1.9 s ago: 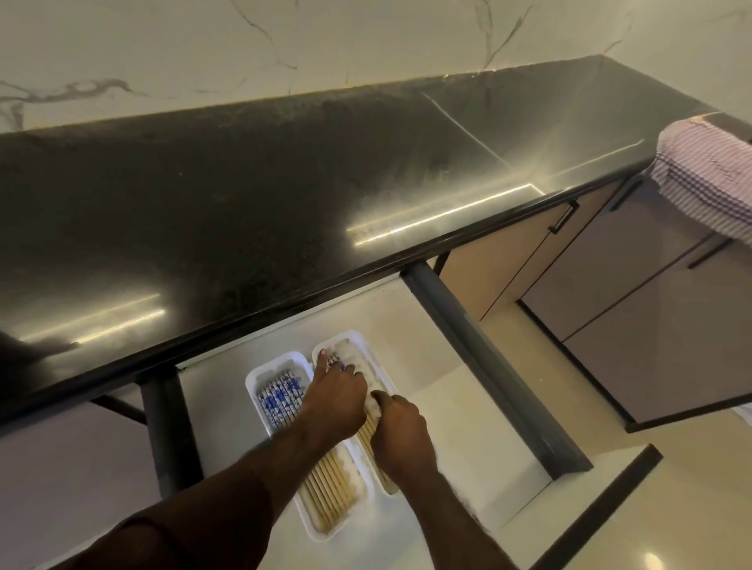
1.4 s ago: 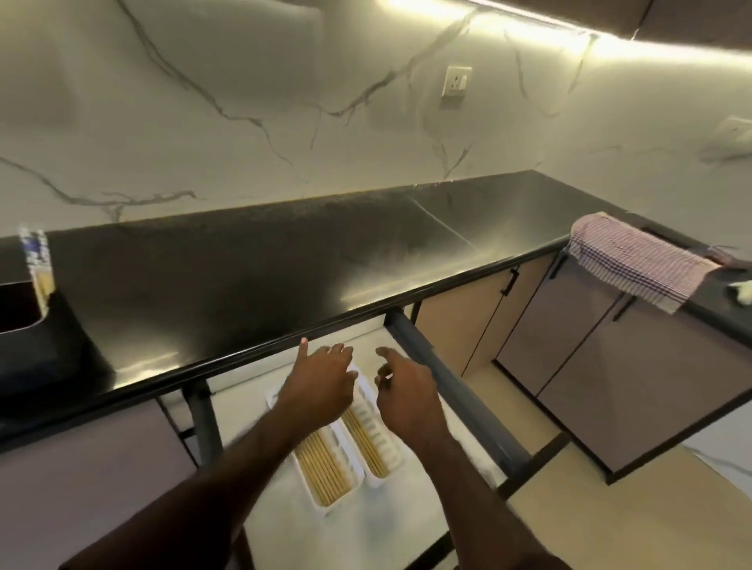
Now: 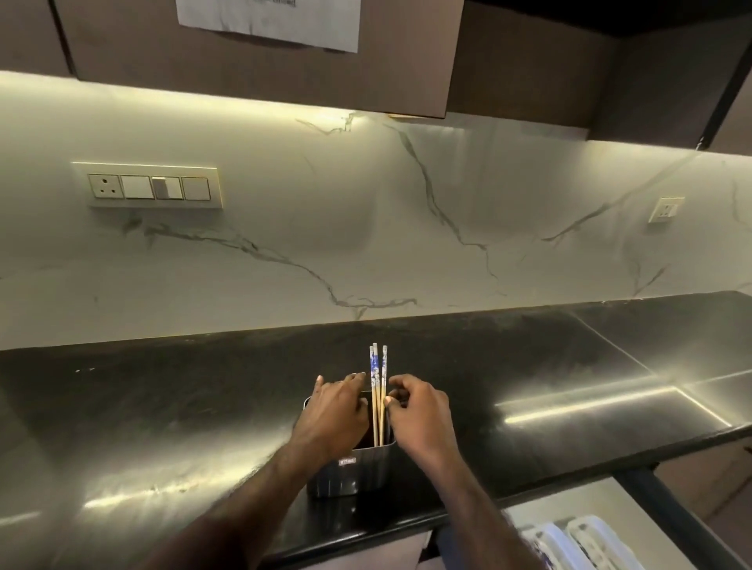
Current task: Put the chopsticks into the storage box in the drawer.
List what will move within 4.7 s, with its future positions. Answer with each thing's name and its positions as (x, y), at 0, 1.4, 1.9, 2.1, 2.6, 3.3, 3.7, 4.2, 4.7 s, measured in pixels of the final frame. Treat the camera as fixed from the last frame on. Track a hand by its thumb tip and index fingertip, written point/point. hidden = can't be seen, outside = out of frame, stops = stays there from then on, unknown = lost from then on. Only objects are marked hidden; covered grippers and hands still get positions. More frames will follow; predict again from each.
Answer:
bunch of wooden chopsticks with blue-white tops: (378, 397) (369, 364) (377, 334) (411, 347) (656, 477) outside outside outside outside
left hand: (362, 396)/(364, 368) (380, 328)/(379, 325) (387, 277)/(377, 240) (417, 281)/(399, 239) (645, 387)/(636, 345) outside (696, 543)/(648, 496) outside/(618, 547) outside/(623, 569)
right hand: (386, 399)/(387, 374) (367, 367)/(362, 367) (373, 393)/(365, 403) (410, 417)/(402, 423) outside outside outside unknown

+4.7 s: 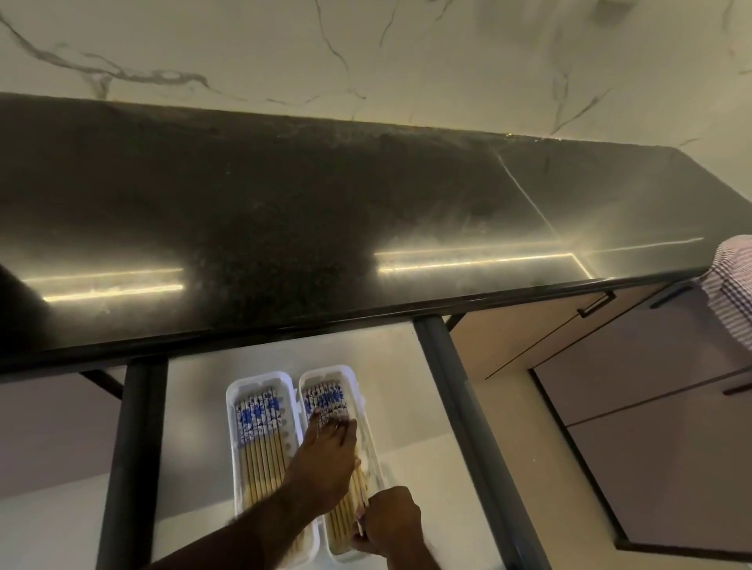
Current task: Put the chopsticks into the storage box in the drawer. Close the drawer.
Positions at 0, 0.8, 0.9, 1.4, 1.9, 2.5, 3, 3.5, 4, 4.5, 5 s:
bunch of wooden chopsticks with blue-white tops: (354, 458) (348, 460) (348, 461) (348, 461) (349, 477) stops
kitchen drawer with black handle: (317, 468) (317, 468) (317, 468) (317, 468) (317, 468) (317, 468) (317, 468) (317, 468) (329, 497) (328, 510) (326, 498)
left hand: (353, 454)/(352, 417) (353, 461)/(353, 426) (349, 460)/(352, 426) (348, 463)/(349, 427) (350, 458)/(353, 421) (339, 495)/(329, 435) outside outside outside outside outside
right hand: (363, 516)/(360, 516) (352, 483)/(356, 482) (352, 483)/(355, 481) (356, 498)/(361, 487) (363, 475)/(364, 465) (371, 497)/(372, 473) outside outside outside outside outside

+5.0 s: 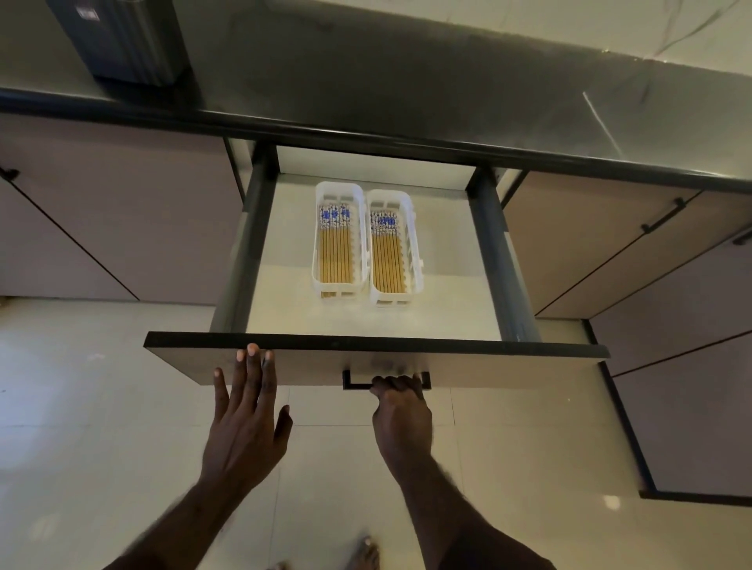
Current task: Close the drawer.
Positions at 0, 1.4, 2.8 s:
kitchen drawer with black handle: (375, 276) (373, 203) (386, 151)
left hand: (293, 403)/(267, 352) (318, 233)/(295, 179) (348, 135)/(329, 74)
right hand: (374, 409)/(371, 386) (373, 230)/(371, 221) (391, 120)/(400, 134)

